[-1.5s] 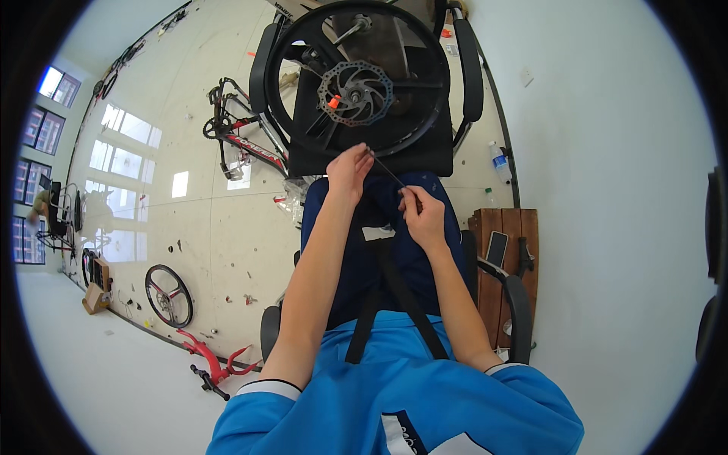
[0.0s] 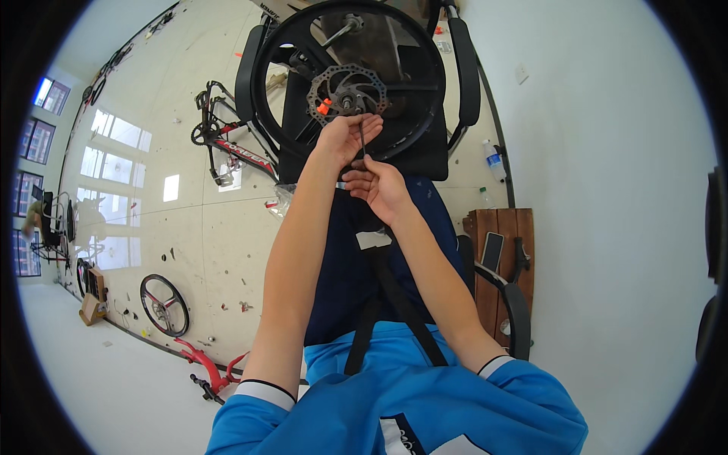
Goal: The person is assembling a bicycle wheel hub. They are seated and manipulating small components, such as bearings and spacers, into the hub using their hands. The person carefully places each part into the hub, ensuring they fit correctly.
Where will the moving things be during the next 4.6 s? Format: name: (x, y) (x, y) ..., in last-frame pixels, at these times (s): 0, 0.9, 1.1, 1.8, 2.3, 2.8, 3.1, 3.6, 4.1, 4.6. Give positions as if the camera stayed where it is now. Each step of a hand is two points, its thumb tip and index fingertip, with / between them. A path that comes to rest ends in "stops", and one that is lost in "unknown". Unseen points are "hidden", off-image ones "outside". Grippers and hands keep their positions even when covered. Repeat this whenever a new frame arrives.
black L-shaped hex key: (363, 142) (360, 130) (360, 128) (373, 130) (360, 134) (360, 130) (357, 132) (355, 131) (367, 130) (359, 127)
right hand: (369, 155)/(351, 165) (359, 138)/(359, 157) (358, 136)/(357, 158) (363, 118)/(360, 133) (368, 158)/(369, 146) (358, 156)/(365, 151) (358, 141)/(357, 141) (346, 148)/(356, 143) (364, 138)/(377, 145) (356, 155)/(358, 145)

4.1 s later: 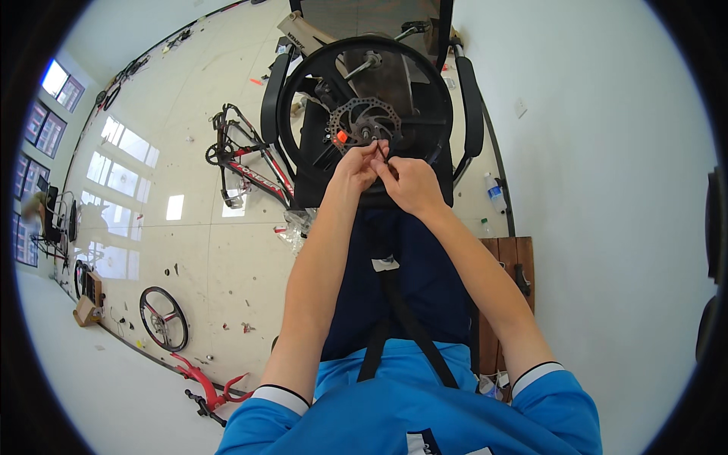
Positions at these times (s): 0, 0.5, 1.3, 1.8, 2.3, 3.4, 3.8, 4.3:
right hand: (381, 165)/(391, 172) (373, 180)/(375, 171) (379, 168)/(381, 162) (378, 175)/(383, 165) (390, 162)/(388, 160) (391, 159)/(385, 158) (381, 167)/(388, 167) (387, 163)/(394, 173)

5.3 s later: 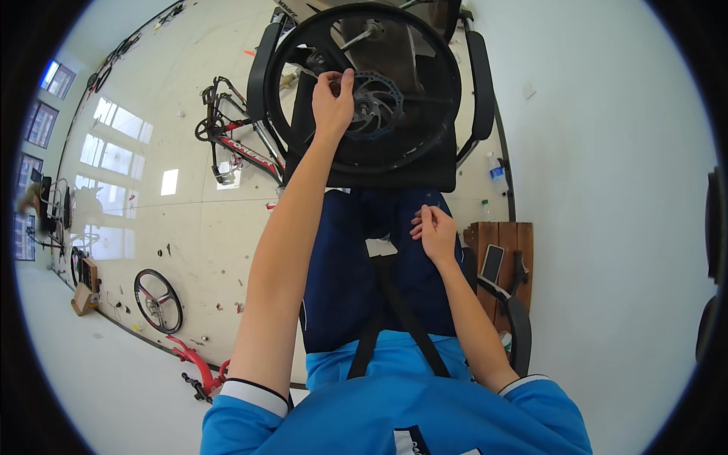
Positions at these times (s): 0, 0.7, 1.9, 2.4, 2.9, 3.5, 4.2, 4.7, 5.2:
black L-shaped hex key: (424, 209) (424, 205) (418, 204) (413, 197) (408, 190) (396, 182) (395, 185) (394, 186) (374, 190)
small rotor bolt: hidden hidden hidden hidden (377, 173) (363, 160) (366, 161) (367, 163) (359, 150)
left hand: (348, 75)/(335, 83) (353, 161)/(347, 161) (374, 162)/(351, 148) (368, 154)/(367, 154) (373, 168)/(372, 163) (361, 160)/(359, 154) (357, 160)/(361, 153) (359, 163)/(362, 155) (355, 145)/(352, 140)
right hand: (423, 207)/(416, 217) (424, 203)/(415, 213) (417, 200)/(409, 212) (419, 200)/(411, 212) (425, 198)/(413, 209) (412, 194)/(402, 206) unknown

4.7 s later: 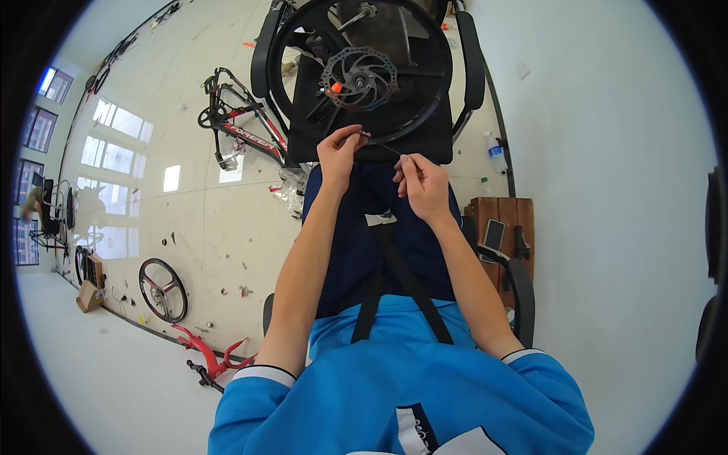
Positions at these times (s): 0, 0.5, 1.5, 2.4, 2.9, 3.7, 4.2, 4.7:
black L-shaped hex key: (391, 150) (372, 153) (360, 115) (365, 116) (368, 114) stops
small rotor bolt: (365, 134) (357, 122) (358, 94) (361, 95) (362, 95) hidden hidden hidden
left hand: (357, 134)/(360, 127) (353, 117)/(350, 114) (352, 93)/(353, 92) (360, 87)/(361, 87) (357, 92)/(357, 93) (360, 95)/(372, 98) (359, 92)/(367, 96) (361, 90)/(361, 98)
right hand: (402, 159)/(398, 170) (374, 166)/(381, 173) (362, 139)/(370, 147) (363, 129)/(363, 147) (370, 122)/(370, 137) (365, 104)/(362, 119) (368, 103)/(366, 116) (361, 96)/(360, 107)

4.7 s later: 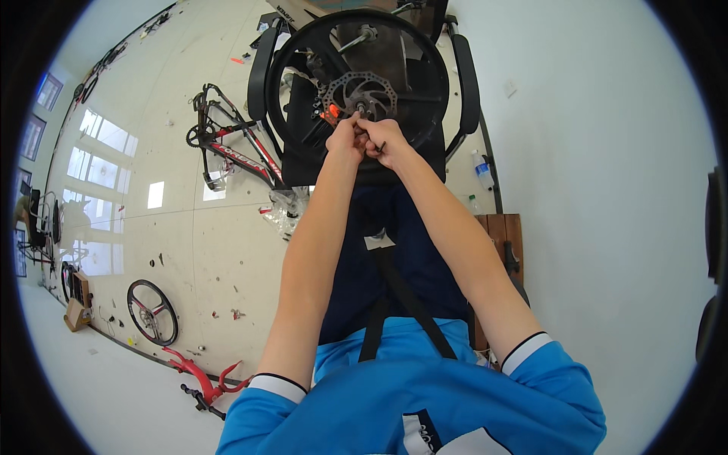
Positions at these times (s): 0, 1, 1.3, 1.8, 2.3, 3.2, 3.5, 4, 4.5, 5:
left hand: (357, 114)/(357, 121) (358, 114)/(365, 122) (357, 116)/(366, 121) (359, 112)/(362, 118) (359, 118)/(365, 119) (317, 211)/(328, 213) (328, 224)/(342, 226) unknown
right hand: (359, 120)/(358, 132) (359, 127)/(353, 138) (364, 126)/(354, 135) (362, 156)/(365, 147) (378, 148)/(369, 146) (377, 142)/(371, 137) (364, 140)/(356, 135) (363, 135)/(366, 129) (366, 131)/(368, 124) (364, 127)/(363, 121)

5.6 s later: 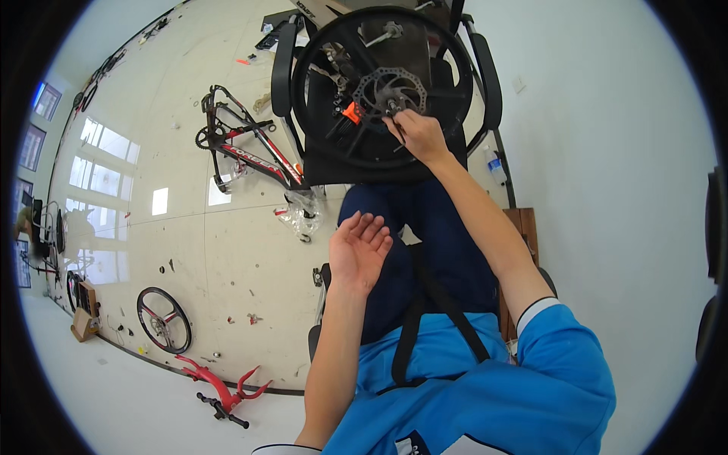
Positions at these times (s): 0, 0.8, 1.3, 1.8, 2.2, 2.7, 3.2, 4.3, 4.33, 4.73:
black L-shaped hex key: (398, 131) (395, 129) (402, 139) (390, 127) (391, 126) (387, 131) (391, 132) (412, 131) stops
left hand: (356, 212)/(368, 215) (357, 212)/(368, 216) (357, 212)/(369, 215) (356, 208)/(368, 212) (362, 206)/(373, 210) (388, 131)/(390, 147) (390, 137)/(395, 142) (417, 140)/(422, 142) stops

